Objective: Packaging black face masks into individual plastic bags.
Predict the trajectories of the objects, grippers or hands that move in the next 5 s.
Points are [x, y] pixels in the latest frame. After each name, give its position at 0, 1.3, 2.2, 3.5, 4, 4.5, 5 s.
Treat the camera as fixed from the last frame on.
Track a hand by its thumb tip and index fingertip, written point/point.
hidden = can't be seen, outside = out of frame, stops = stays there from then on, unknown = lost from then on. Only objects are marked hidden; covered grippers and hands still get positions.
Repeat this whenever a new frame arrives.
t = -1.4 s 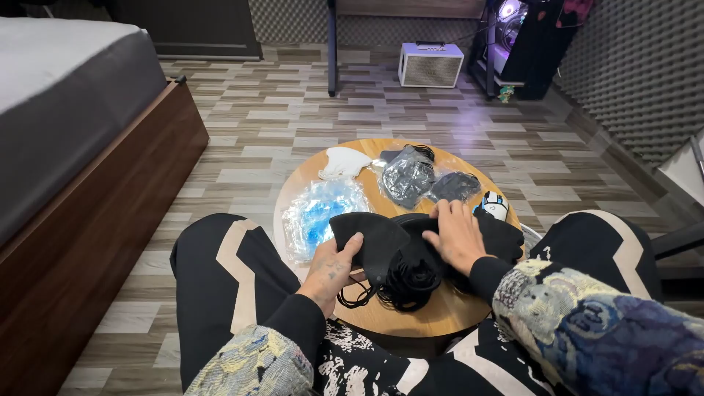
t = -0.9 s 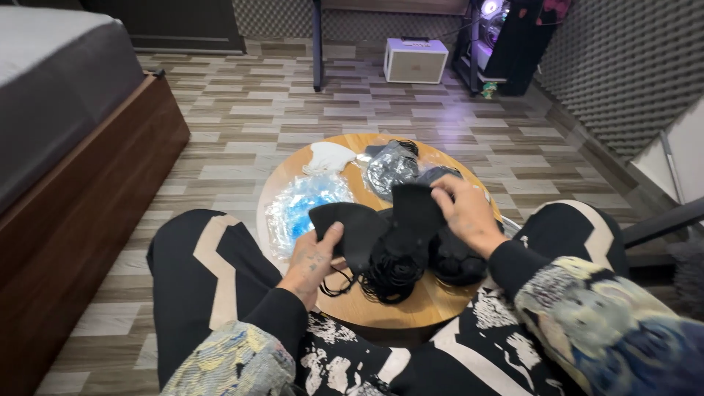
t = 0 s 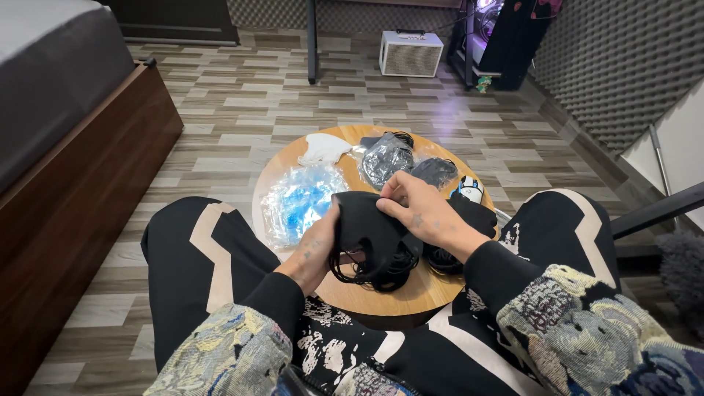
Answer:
stack of black face masks: [363, 225] [367, 222] [346, 219] [356, 221] [364, 221] [363, 226] [364, 220]
black face mask: hidden hidden [404, 217] [363, 225] hidden hidden hidden
left hand: [336, 196]/[358, 217] [365, 214]/[368, 228] [337, 213]/[339, 221] [355, 209]/[356, 217] [350, 201]/[355, 214] [333, 190]/[342, 190] [360, 215]/[362, 229]
right hand: [381, 206]/[385, 199] [385, 183]/[377, 199] [404, 217]/[415, 203] [374, 198]/[378, 194] [380, 187]/[378, 199] [384, 201]/[374, 211] [379, 185]/[373, 193]

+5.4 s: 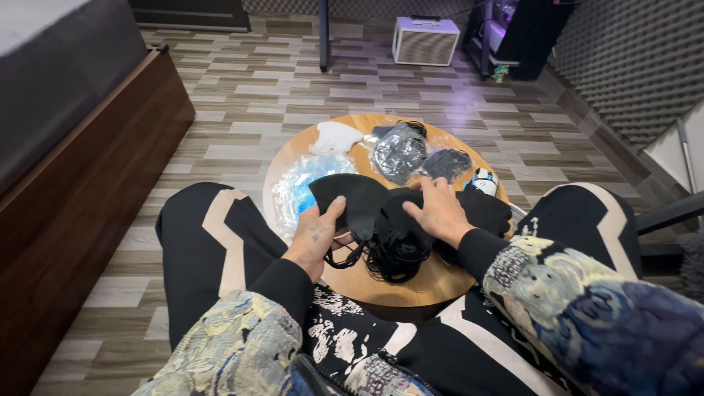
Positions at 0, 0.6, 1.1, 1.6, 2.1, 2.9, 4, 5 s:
stack of black face masks: [352, 200] [354, 205] [347, 195] [370, 206] [379, 213] [381, 211] [360, 211] [349, 196]
black face mask: [405, 207] [417, 201] [408, 233] [379, 210] hidden hidden hidden hidden
black face mask: hidden hidden hidden hidden hidden hidden [412, 207] [402, 229]
left hand: [346, 195]/[345, 208] [347, 198]/[349, 209] [340, 189]/[343, 202] [372, 191]/[375, 204] [368, 193]/[373, 205] [346, 173]/[362, 168] [354, 204]/[356, 212] [348, 195]/[349, 207]
right hand: [408, 205]/[416, 191] [420, 206]/[429, 189] [414, 209]/[404, 215] [381, 184]/[389, 174] [395, 184]/[392, 188] [397, 184]/[388, 195] [410, 218]/[419, 190] [423, 196]/[415, 201]

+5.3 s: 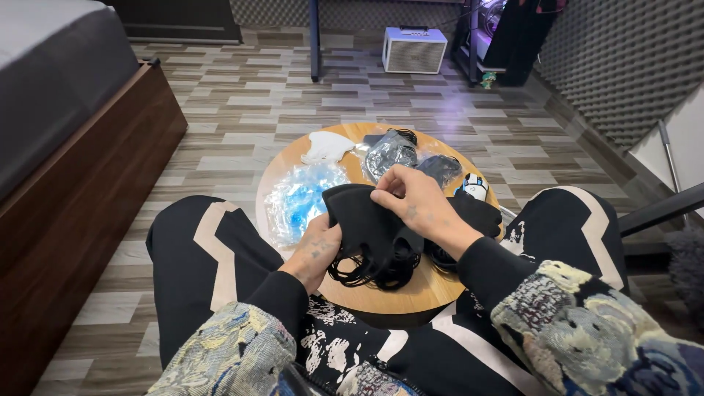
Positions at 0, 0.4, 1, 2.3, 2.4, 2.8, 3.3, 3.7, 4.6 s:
stack of black face masks: [357, 218] [364, 222] [371, 224] [346, 214] [346, 215] [348, 215] [339, 209] [354, 212] [367, 221]
black face mask: hidden hidden hidden [400, 213] [400, 213] [400, 213] [437, 190] [356, 222] hidden
left hand: [354, 212]/[354, 220] [347, 190]/[354, 213] [336, 186]/[345, 184] [344, 209]/[341, 217] [344, 209]/[342, 218] [344, 209]/[342, 218] [332, 206]/[333, 217] [344, 208]/[343, 216] [354, 200]/[361, 214]
right hand: [375, 197]/[380, 193] [375, 195]/[380, 189] [392, 195]/[381, 206] [402, 230]/[411, 206] [402, 230]/[411, 201] [410, 215]/[419, 205] [456, 173]/[456, 167] [372, 202]/[378, 197] [381, 186]/[379, 196]

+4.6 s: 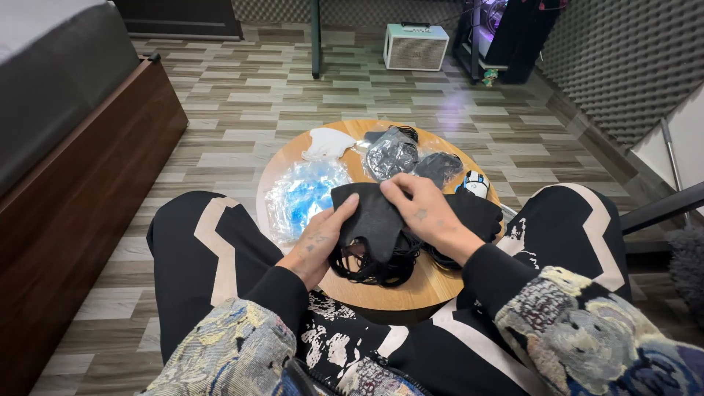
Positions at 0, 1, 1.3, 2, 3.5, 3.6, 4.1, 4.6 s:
stack of black face masks: [370, 218] [345, 207] [344, 208] [346, 208] [368, 211] [369, 209] [367, 213] [346, 210]
left hand: [357, 196]/[364, 211] [342, 199]/[340, 215] [341, 201]/[343, 217] [344, 201]/[342, 217] [332, 171]/[347, 175] [328, 175]/[340, 170] [355, 189]/[361, 208] [339, 199]/[337, 215]
right hand: [384, 183]/[381, 194] [399, 210]/[408, 190] [403, 220]/[410, 193] [415, 186]/[414, 186] [380, 180]/[376, 184] [382, 183]/[376, 187] [376, 179]/[369, 183] [403, 224]/[409, 200]

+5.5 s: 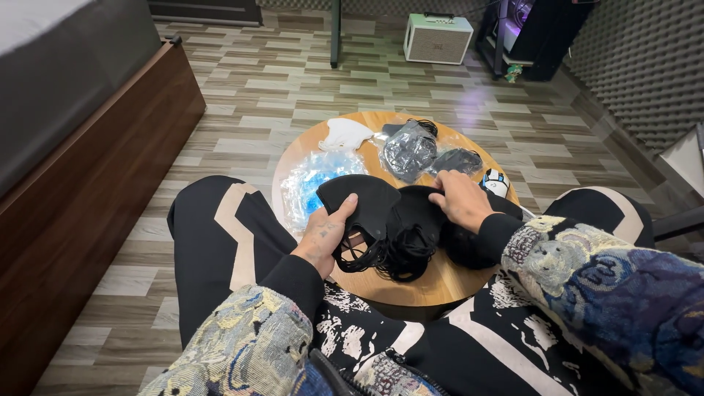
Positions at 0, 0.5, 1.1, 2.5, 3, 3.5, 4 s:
stack of black face masks: [362, 202] [353, 193] [370, 199] [389, 204] [391, 202] [357, 195] [360, 198]
black face mask: [421, 205] [440, 187] [379, 206] hidden hidden hidden hidden
left hand: [356, 191]/[355, 207] [349, 183]/[345, 199] [372, 198]/[367, 203] [350, 166]/[364, 163] [347, 160]/[370, 166] [355, 183]/[349, 200] [358, 189]/[355, 202]
right hand: [434, 198]/[440, 192] [462, 165]/[456, 158] [400, 185]/[407, 178] [414, 180]/[401, 193] [416, 175]/[405, 175] [417, 201]/[423, 189] [421, 207]/[431, 188]

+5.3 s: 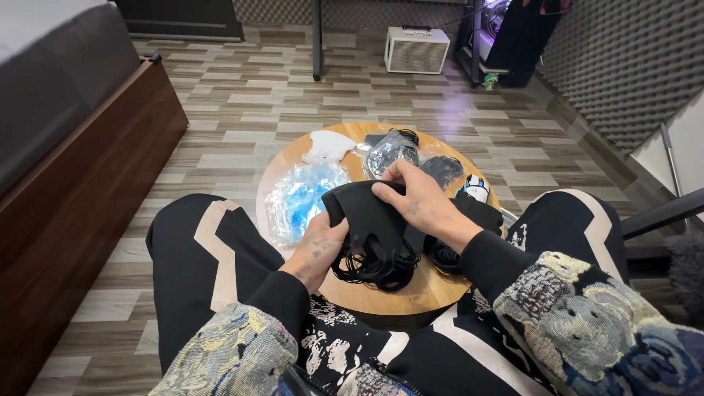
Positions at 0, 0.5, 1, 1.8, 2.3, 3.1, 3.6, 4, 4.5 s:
stack of black face masks: [363, 215] [365, 213] [370, 213] [359, 203] [345, 205] [347, 205] [357, 206] [373, 211] [375, 210]
black face mask: hidden hidden hidden hidden [400, 211] [415, 206] [374, 223] [375, 212] hidden
left hand: [361, 201]/[362, 218] [355, 193]/[359, 212] [335, 177]/[344, 175] [350, 199]/[346, 208] [338, 200]/[336, 208] [340, 200]/[338, 210] [355, 202]/[353, 211] [343, 175]/[357, 202] [360, 180]/[360, 195]
right hand: [372, 188]/[383, 186] [378, 174]/[382, 176] [393, 180]/[389, 202] [400, 174]/[400, 183] [403, 222]/[410, 197] [421, 185]/[417, 180] [383, 203]/[384, 197] [377, 187]/[381, 180] [388, 178]/[384, 192]

